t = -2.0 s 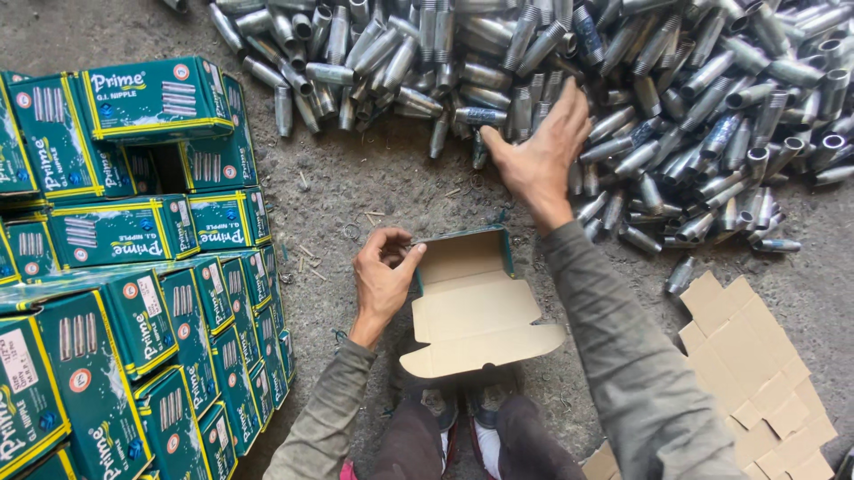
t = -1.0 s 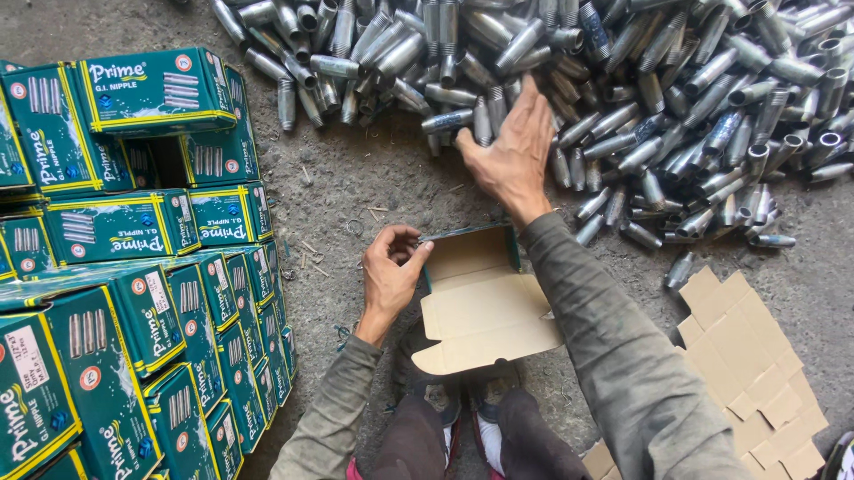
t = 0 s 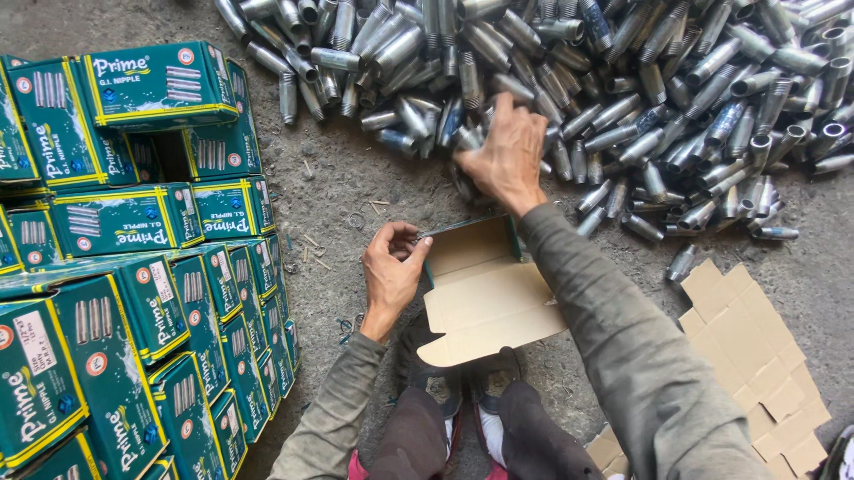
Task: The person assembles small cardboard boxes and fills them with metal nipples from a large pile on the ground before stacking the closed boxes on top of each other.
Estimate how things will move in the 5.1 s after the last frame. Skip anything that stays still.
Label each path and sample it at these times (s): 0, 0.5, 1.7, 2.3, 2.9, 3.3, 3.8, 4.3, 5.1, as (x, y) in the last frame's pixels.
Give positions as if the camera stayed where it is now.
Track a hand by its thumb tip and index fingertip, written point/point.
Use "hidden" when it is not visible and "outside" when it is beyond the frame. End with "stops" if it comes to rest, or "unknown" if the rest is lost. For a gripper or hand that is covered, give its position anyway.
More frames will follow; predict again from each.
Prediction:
green cardboard box: (478, 280) (475, 285) (460, 280) (460, 285) (458, 289) (455, 289) (480, 292) stops
handful of metal nipples: (478, 136) (483, 146) (481, 251) (481, 256) (467, 257) stops
metal nipple: (396, 140) (396, 140) (396, 140) (396, 140) (396, 140) (396, 140) (373, 216) (410, 236) (421, 192)
left hand: (426, 243)/(415, 236) (428, 247)/(413, 237) (429, 247)/(424, 237) (432, 247)/(427, 238) (431, 247)/(426, 239) (427, 248)/(422, 239) (369, 217)/(381, 208) (417, 236)/(415, 224) (445, 185)/(443, 183)
right hand: (464, 153)/(492, 117) (468, 159)/(491, 119) (467, 253)/(490, 236) (481, 258)/(506, 235) (490, 255)/(490, 233) (491, 262)/(492, 240) (467, 189)/(479, 179) (524, 227)/(531, 216) (494, 172)/(507, 146)

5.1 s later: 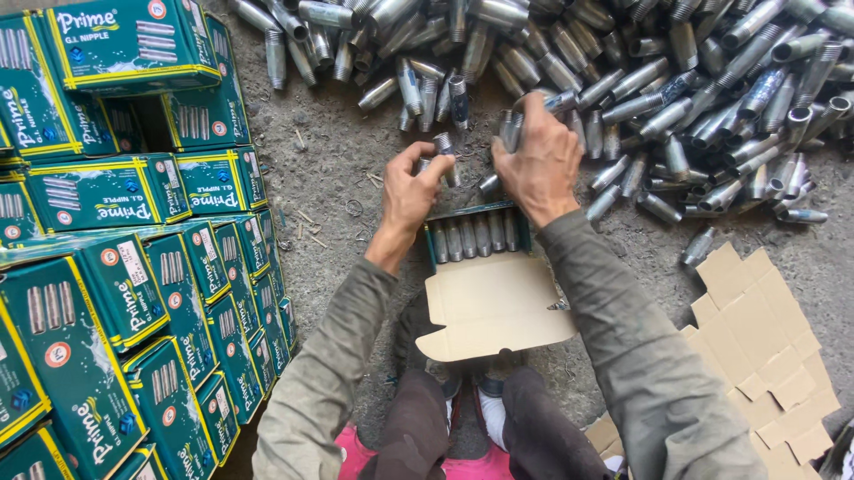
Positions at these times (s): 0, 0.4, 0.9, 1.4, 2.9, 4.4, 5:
green cardboard box: (486, 273) (486, 273) (486, 273) (482, 278) (455, 246) (456, 248) (456, 226)
metal nipple: (424, 164) (451, 175) hidden hidden hidden hidden hidden
handful of metal nipples: (511, 133) (497, 175) (495, 233) (468, 242) (442, 211) stops
handful of metal nipples: hidden hidden hidden hidden (568, 136) (481, 207) (481, 207)
left hand: (450, 157)/(448, 155) (475, 171)/(469, 154) (486, 236)/(451, 204) (433, 236)/(411, 217) (402, 216)/(397, 206) (434, 256)/(409, 186) (406, 252)/(389, 239)
right hand: (504, 142)/(519, 113) (493, 171)/(493, 137) (460, 252)/(472, 225) (479, 247)/(494, 222) (551, 153)/(576, 154) (533, 246)/(520, 176) (510, 240)/(529, 214)

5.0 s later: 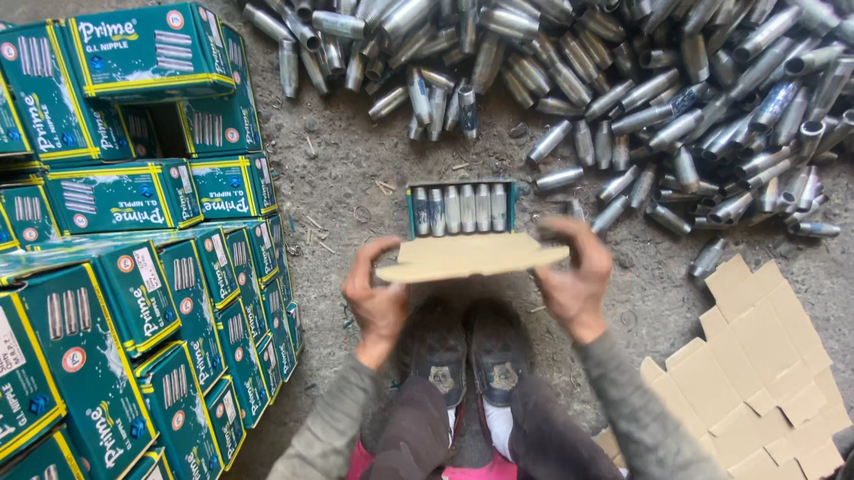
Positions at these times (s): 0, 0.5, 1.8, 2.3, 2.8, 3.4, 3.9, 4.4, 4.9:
green cardboard box: (464, 233) (464, 198) (472, 222) (472, 232) (472, 227) (400, 186) (237, 159) (215, 162) (203, 165)
left hand: (414, 257)/(397, 244) (419, 199)/(409, 197) (446, 237)/(407, 188) (431, 257)/(426, 206) (429, 214)/(427, 204) (413, 225)/(371, 195) (416, 286)/(408, 259) (430, 292)/(422, 273) (430, 297)/(423, 300)
right hand: (518, 247)/(538, 221) (517, 193)/(523, 187) (502, 239)/(533, 193) (523, 261)/(522, 206) (520, 215)/(526, 197) (420, 196)/(420, 175) (251, 151)/(262, 146) (228, 169)/(252, 156) (222, 176)/(248, 195)

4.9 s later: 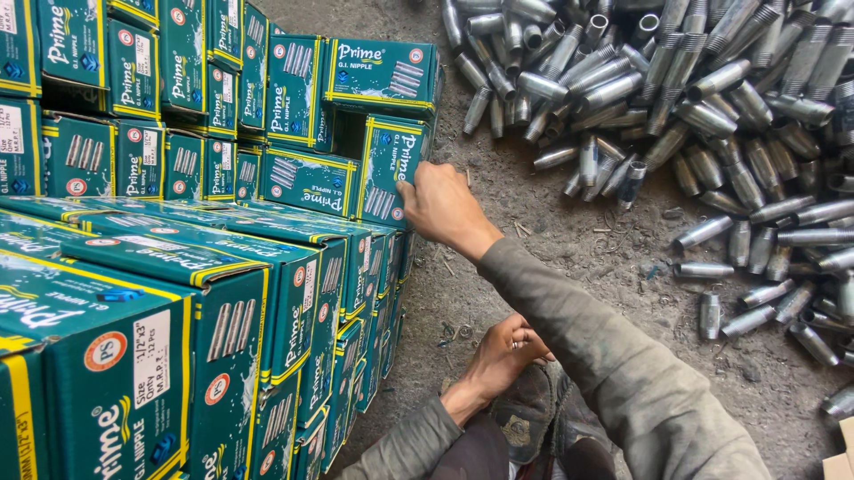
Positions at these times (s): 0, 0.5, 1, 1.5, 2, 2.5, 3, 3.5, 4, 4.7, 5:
green cardboard box: outside outside outside outside outside outside outside outside (633, 247) (623, 234) (638, 230)
left hand: (548, 342)/(533, 342) (566, 348)/(561, 343) (547, 336)/(546, 333) (550, 336)/(549, 333) (557, 342)/(550, 336) (547, 325)/(545, 319) (583, 331)/(579, 318) (772, 387)/(794, 284) (564, 207)/(570, 225) (556, 206)/(594, 190) (534, 205)/(593, 171)
right hand: (400, 182)/(418, 203) (401, 193)/(423, 188) (416, 86)/(413, 35) (441, 82)/(447, 23) (408, 207)/(424, 163) (433, 219)/(444, 183) (843, 441)/outside outside (528, 378)/(551, 293) (631, 307)/(663, 288) (672, 334)/(654, 277)

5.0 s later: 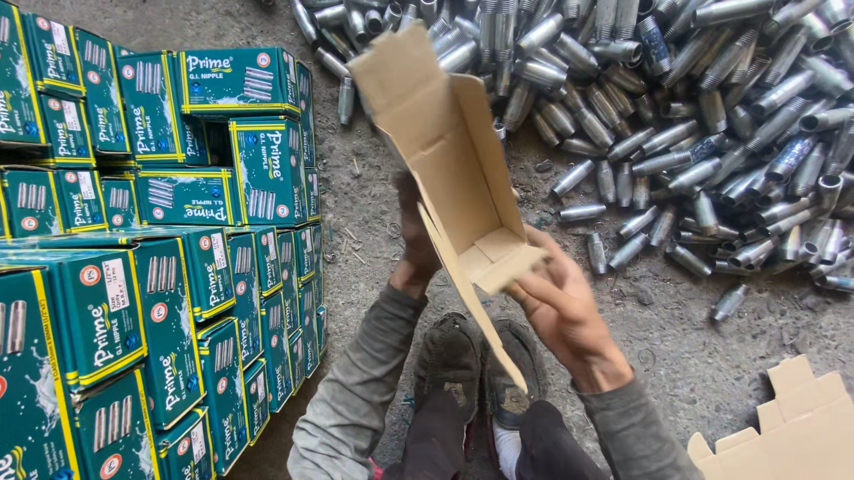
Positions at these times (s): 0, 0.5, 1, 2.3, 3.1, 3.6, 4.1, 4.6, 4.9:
green cardboard box: (454, 187) (456, 215) (470, 279) (506, 298) (494, 286) stops
handful of metal nipples: hidden hidden hidden (583, 186) (565, 171) (505, 144) (536, 184) (519, 181) (528, 189)
handful of metal nipples: hidden hidden (461, 136) (461, 136) (461, 136) (465, 137) (456, 129) (487, 171) hidden
left hand: (399, 184)/(445, 144) (436, 180)/(500, 185) (475, 200)/(520, 235) (453, 257)/(438, 234) (441, 222)/(428, 222) (468, 163)/(446, 101) (467, 166)/(462, 120) (484, 184)/(481, 150) (527, 250)/(518, 156)
right hand: (529, 277)/(518, 230) (492, 252)/(523, 204) (490, 252)/(506, 183) (513, 259)/(502, 248) (568, 182)/(562, 163) (483, 150)/(506, 133) (519, 175)/(520, 165) (511, 172)/(511, 155) (510, 188)/(509, 166)

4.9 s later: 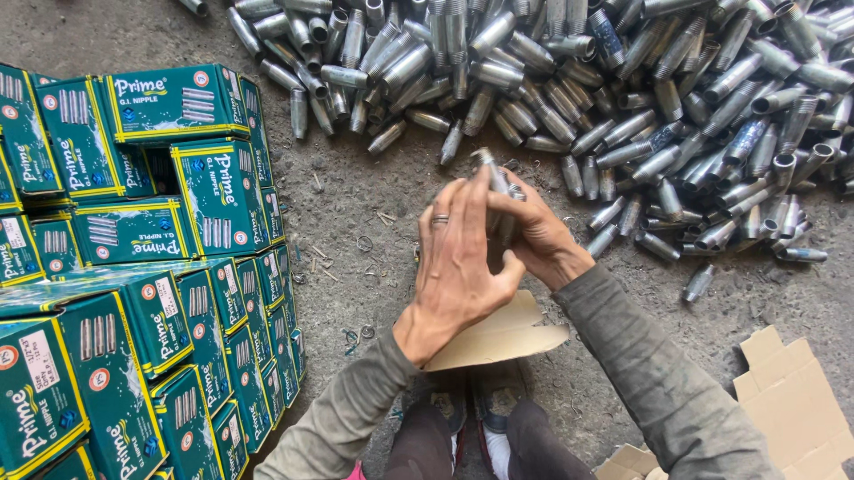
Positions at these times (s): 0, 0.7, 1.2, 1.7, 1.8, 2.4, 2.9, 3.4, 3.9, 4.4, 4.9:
green cardboard box: (491, 327) (491, 327) (491, 327) (473, 300) (481, 294) (484, 294) (482, 293) (482, 292) (482, 292) (488, 294) (493, 289)
handful of metal nipples: (499, 197) (489, 266) (498, 292) (498, 301) (489, 287) (484, 255) (485, 259) (481, 256) (479, 257) (482, 256) (487, 254)
metal nipple: hidden (571, 250) (571, 250) (571, 250) (571, 250) (571, 250) (571, 250) (571, 250) (571, 250) (571, 250) (599, 248)
left hand: (504, 259)/(486, 166) (491, 310)/(499, 222) (504, 329)/(518, 246) (431, 277)/(420, 264) (443, 274)/(431, 258) (444, 263)/(435, 253) stops
right hand: (481, 196)/(478, 172) (475, 290)/(460, 231) (479, 285)/(467, 253) (468, 311)/(476, 286) (462, 294)/(474, 273) (470, 256)/(494, 243) (492, 248)/(517, 233) (496, 259)/(509, 234) (506, 262)/(527, 237) (512, 265)/(505, 256) (585, 253)/(606, 253)

